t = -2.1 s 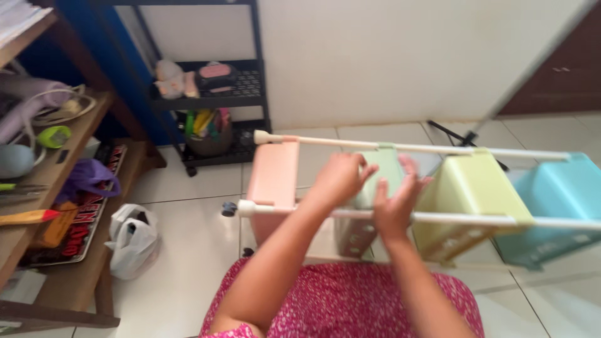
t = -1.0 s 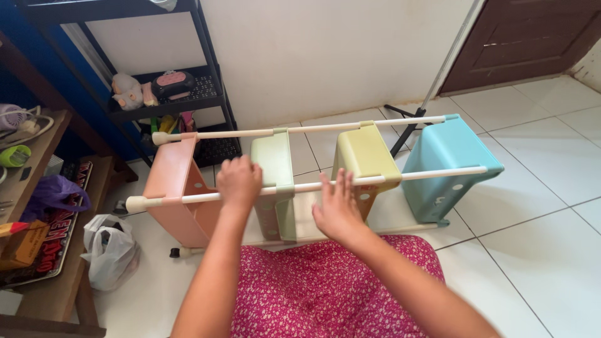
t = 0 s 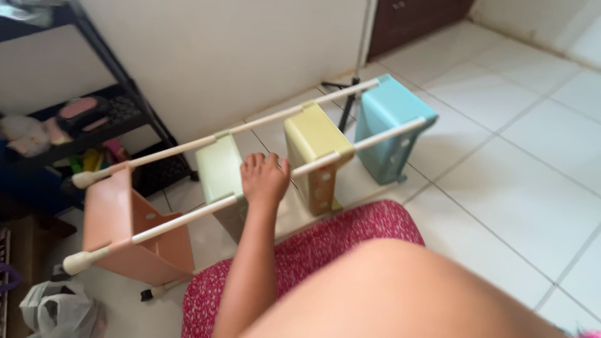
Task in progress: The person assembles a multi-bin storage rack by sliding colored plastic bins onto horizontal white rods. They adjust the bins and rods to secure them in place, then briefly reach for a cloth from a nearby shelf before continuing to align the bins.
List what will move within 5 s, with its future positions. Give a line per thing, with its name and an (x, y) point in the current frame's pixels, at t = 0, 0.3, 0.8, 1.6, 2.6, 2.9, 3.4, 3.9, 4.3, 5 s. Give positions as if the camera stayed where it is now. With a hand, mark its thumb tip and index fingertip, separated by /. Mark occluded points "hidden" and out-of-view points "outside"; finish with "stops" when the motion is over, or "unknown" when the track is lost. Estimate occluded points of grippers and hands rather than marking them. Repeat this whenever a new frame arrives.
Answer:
pastel four-bin storage rack with white rods: (268, 178) (262, 182) (260, 179) (263, 176) (237, 185) (236, 181) stops
left hand: (285, 162)/(274, 161) (280, 161)/(268, 160) (275, 169)/(270, 159) (353, 149)/(347, 139) (335, 153)/(323, 154) stops
right hand: outside (252, 318)/(225, 326) (277, 206)/(251, 196) (407, 120)/(428, 113) (385, 122)/(402, 117) (385, 122)/(399, 118) (383, 125)/(400, 119) (383, 128)/(399, 119) (382, 126)/(384, 120) (377, 137)/(381, 125)

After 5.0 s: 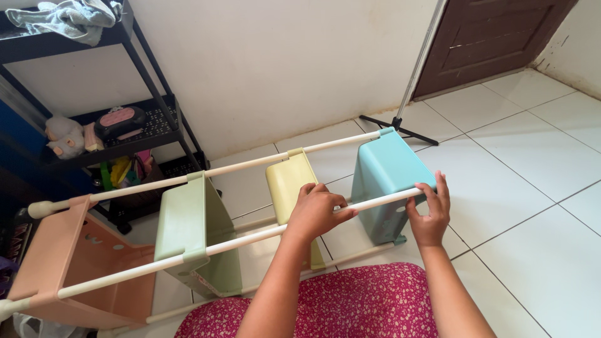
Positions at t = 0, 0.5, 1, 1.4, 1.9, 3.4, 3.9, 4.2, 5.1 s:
left hand: (357, 214)/(343, 211) (356, 214)/(342, 211) (356, 215)/(342, 211) (357, 215)/(343, 211) (357, 215)/(343, 212) (357, 214)/(343, 210) (355, 214)/(344, 208) (355, 214)/(345, 207) (347, 204)/(342, 205)
right hand: (412, 197)/(417, 185) (409, 197)/(417, 186) (410, 197)/(417, 186) (413, 198)/(418, 185) (413, 197)/(419, 185) (391, 204)/(387, 191) (352, 205)/(358, 205) (352, 201)/(357, 207) (349, 207)/(354, 207)

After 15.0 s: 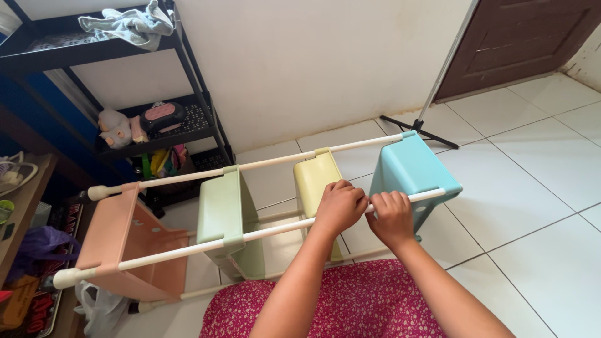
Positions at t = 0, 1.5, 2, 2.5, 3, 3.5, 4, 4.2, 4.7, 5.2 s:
pastel four-bin storage rack with white rods: (276, 213) (274, 215) (274, 214) (275, 214) (279, 215) (277, 213) (272, 215) (272, 212) (271, 213) (263, 211)
left hand: (365, 199)/(361, 201) (364, 200)/(360, 203) (364, 200)/(359, 202) (364, 200)/(360, 202) (372, 202)/(365, 200) (373, 213)/(368, 205) (372, 211)/(365, 206) (374, 210)/(363, 205) (370, 211)/(364, 205) (395, 198)/(378, 200)
right hand: (372, 206)/(375, 206) (371, 204)/(375, 209) (371, 204)/(374, 209) (368, 208)/(372, 205) (401, 185)/(410, 170) (437, 181)/(458, 173) (432, 177)/(442, 177) (446, 178)/(449, 174) (440, 183)/(451, 180) (430, 179)/(439, 176)

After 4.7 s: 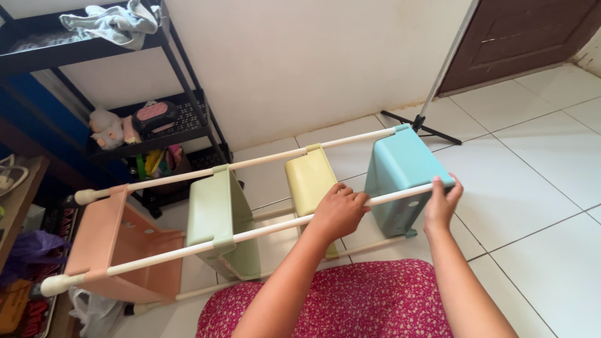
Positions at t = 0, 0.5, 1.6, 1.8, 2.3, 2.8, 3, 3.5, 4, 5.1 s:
left hand: (367, 209)/(361, 203) (392, 196)/(375, 197) (338, 211)/(333, 185) (338, 212)/(332, 185) (338, 211)/(333, 184) (338, 212)/(333, 185) (339, 212)/(334, 185) (339, 210)/(333, 185) (341, 212)/(340, 196) (382, 194)/(366, 195)
right hand: (439, 180)/(450, 176) (428, 176)/(438, 172) (353, 203)/(350, 190) (343, 209)/(340, 194) (339, 208)/(337, 197) (340, 209)/(337, 198) (340, 208)/(337, 197) (351, 210)/(352, 195) (351, 194)/(365, 203) (419, 153)/(419, 168)

